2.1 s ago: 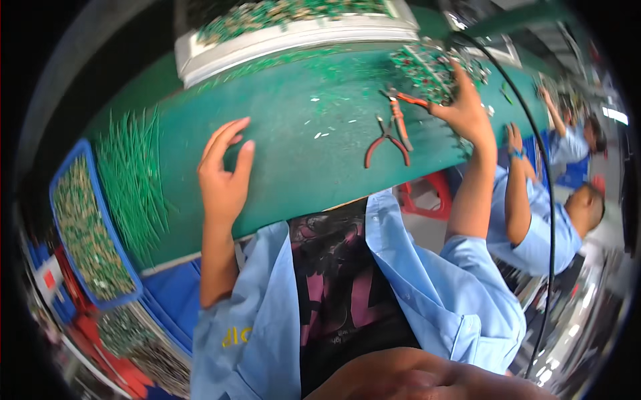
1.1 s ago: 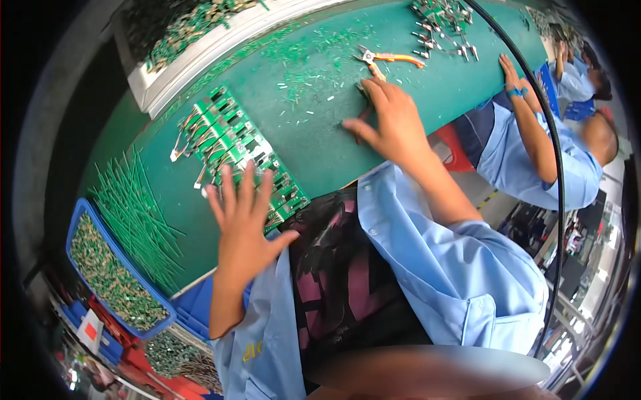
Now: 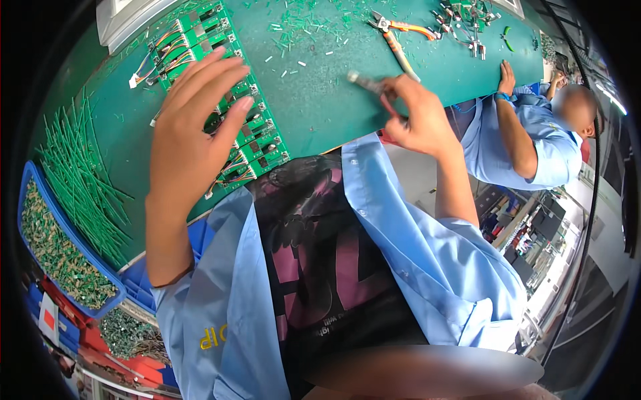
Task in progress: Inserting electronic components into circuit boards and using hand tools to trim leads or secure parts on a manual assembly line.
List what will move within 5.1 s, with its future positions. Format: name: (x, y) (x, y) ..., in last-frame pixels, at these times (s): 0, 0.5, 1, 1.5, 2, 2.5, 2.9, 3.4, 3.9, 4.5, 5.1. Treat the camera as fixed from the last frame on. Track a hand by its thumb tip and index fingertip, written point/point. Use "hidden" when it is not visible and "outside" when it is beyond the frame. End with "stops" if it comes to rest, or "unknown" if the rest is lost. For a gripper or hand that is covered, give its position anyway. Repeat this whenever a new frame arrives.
red-handled pliers: (384, 93) (339, 44) outside outside (271, 42) (301, 33) (262, 37) (261, 34) (256, 38) outside outside
left hand: (245, 102)/(248, 72) (207, 53)/(197, 23) (225, 58)/(214, 33) (253, 46)/(221, 12) (231, 62)/(224, 56) (212, 53)/(201, 34) (229, 61)/(222, 45) (229, 58)/(221, 42) (229, 58)/(222, 49) (195, 70)/(190, 55) (220, 63)/(217, 40)
right hand: (390, 113)/(383, 84) (338, 59)/(342, 58) (280, 1)/(298, 15) outside/(336, 5) (283, 54)/(269, 48) (303, 55)/(289, 34) (285, 48)/(265, 26) (283, 41)/(258, 17) (282, 41)/(255, 18) outside (286, 1)/(275, 21)

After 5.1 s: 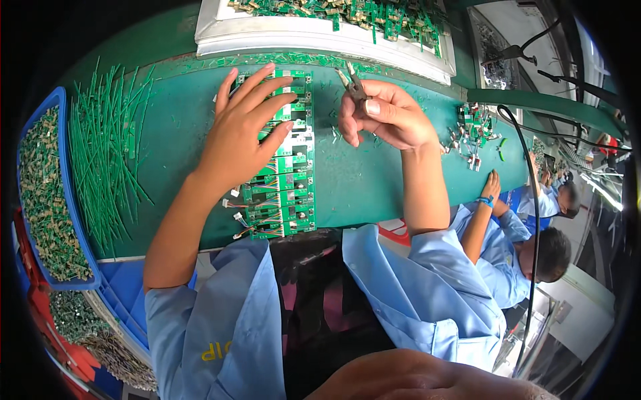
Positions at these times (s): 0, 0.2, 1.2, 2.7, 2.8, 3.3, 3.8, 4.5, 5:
red-handled pliers: (359, 97) (361, 98) (345, 93) (343, 119) (340, 118) (355, 106) (346, 130) (341, 133) (332, 145)
left hand: (286, 123)/(291, 102) (283, 124)/(292, 102) (286, 120)/(294, 92) (291, 126)/(294, 119) (290, 126)/(291, 123) (309, 117)/(305, 122) (304, 129)/(303, 118) (297, 173)/(305, 124) (302, 221)/(300, 153)
right hand: (365, 106)/(349, 116) (367, 110)/(348, 117) (342, 98)/(345, 107) (340, 122)/(353, 136) (336, 121)/(350, 135) (361, 112)/(376, 119) (345, 137)/(348, 148) (345, 134)/(357, 149) (337, 149)/(350, 163)

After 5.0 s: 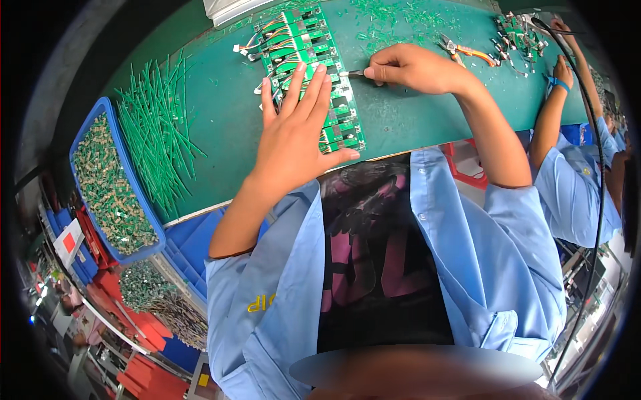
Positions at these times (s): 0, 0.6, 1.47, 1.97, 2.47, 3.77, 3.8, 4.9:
green circuit board panel with wires: (314, 80) (315, 79) (319, 82) (317, 96) stops
red-handled pliers: (372, 74) (366, 70) (388, 71) (401, 69) stops
left hand: (354, 152)/(332, 81) (356, 158)/(335, 80) (354, 152)/(338, 77) (235, 153)/(239, 139) (318, 202)/(322, 207) (317, 250)/(313, 228) (303, 253)/(297, 231) (298, 238)/(276, 191)
right hand: (372, 72)/(392, 85) (367, 69)/(387, 82) (393, 73)/(410, 81) (400, 144)/(390, 128) (341, 221)/(332, 221) (266, 222)/(261, 220) (267, 220)/(262, 220) (294, 217)/(273, 199)

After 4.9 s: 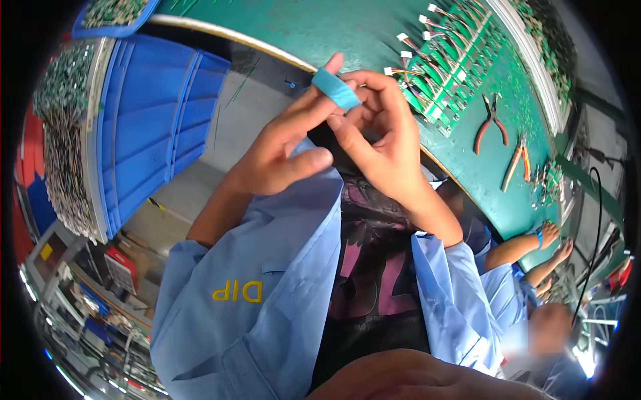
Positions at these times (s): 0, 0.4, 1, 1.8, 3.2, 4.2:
red-handled pliers: (492, 122) (492, 122) (492, 122) (503, 137) (481, 126) (470, 154)
left hand: (318, 147)/(343, 81) (305, 108)/(333, 48) unknown
right hand: (333, 121)/(340, 82) (324, 164)/(322, 137) (314, 147)/(312, 123) (492, 151)/(502, 132) (483, 128)/(487, 141) (476, 149)/(469, 149)

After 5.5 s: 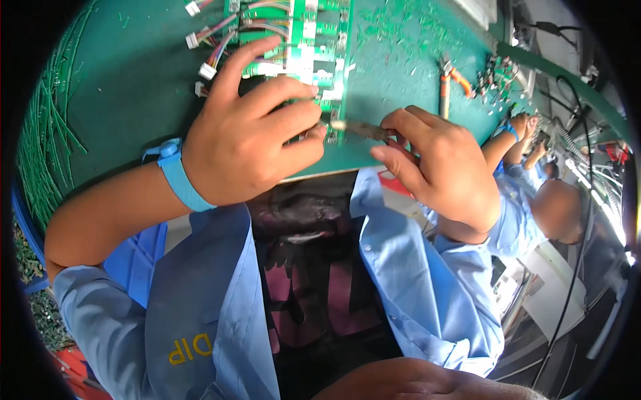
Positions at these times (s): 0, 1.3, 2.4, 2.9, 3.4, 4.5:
green circuit board panel with wires: (303, 52) (295, 38) (332, 45) (332, 45) (332, 45) (278, 41)
red-handled pliers: (386, 135) (410, 74) stops
green circuit board edge strip: hidden (345, 35) outside outside outside hidden
left hand: (308, 137)/(307, 129) (298, 79)/outside outside unknown
right hand: (390, 146)/(397, 132) outside/(357, 12) outside outside outside (336, 14)/(352, 29)

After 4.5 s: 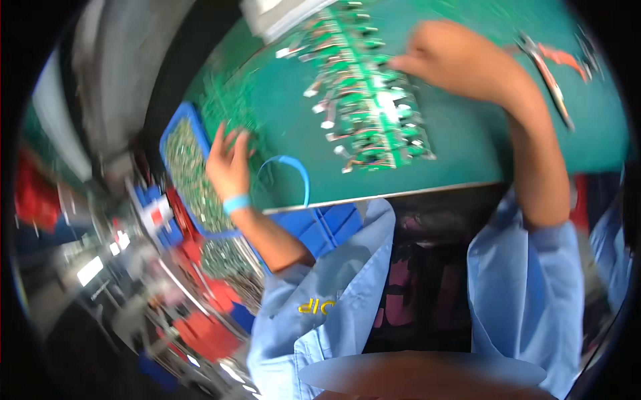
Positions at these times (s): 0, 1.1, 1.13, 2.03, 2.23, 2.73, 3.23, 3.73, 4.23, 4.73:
green circuit board panel with wires: (369, 92) (374, 79) (373, 81) (367, 78) (362, 80) (371, 78) (375, 87) stops
orange-handled cutters: (546, 65) (546, 65) (546, 65) (546, 65) (546, 65) (546, 65) (561, 67) outside (395, 7) (410, 17)
left hand: (243, 139)/(224, 127) (412, 156)/(401, 84) (414, 159)/(404, 86) (420, 157)/(405, 88) (418, 153)/(400, 87) (411, 157)/(396, 87) (367, 51)/(346, 23) (375, 48)/(355, 22) (371, 47)/(355, 22) (368, 48)/(352, 19)
right hand: (394, 58)/(420, 59) (422, 94)/(435, 107) (420, 99)/(435, 108) (430, 155)/(442, 152) (411, 127)/(426, 126) outside (581, 105)/(571, 68) outside (469, 1)/outside (494, 42)/(455, 7)

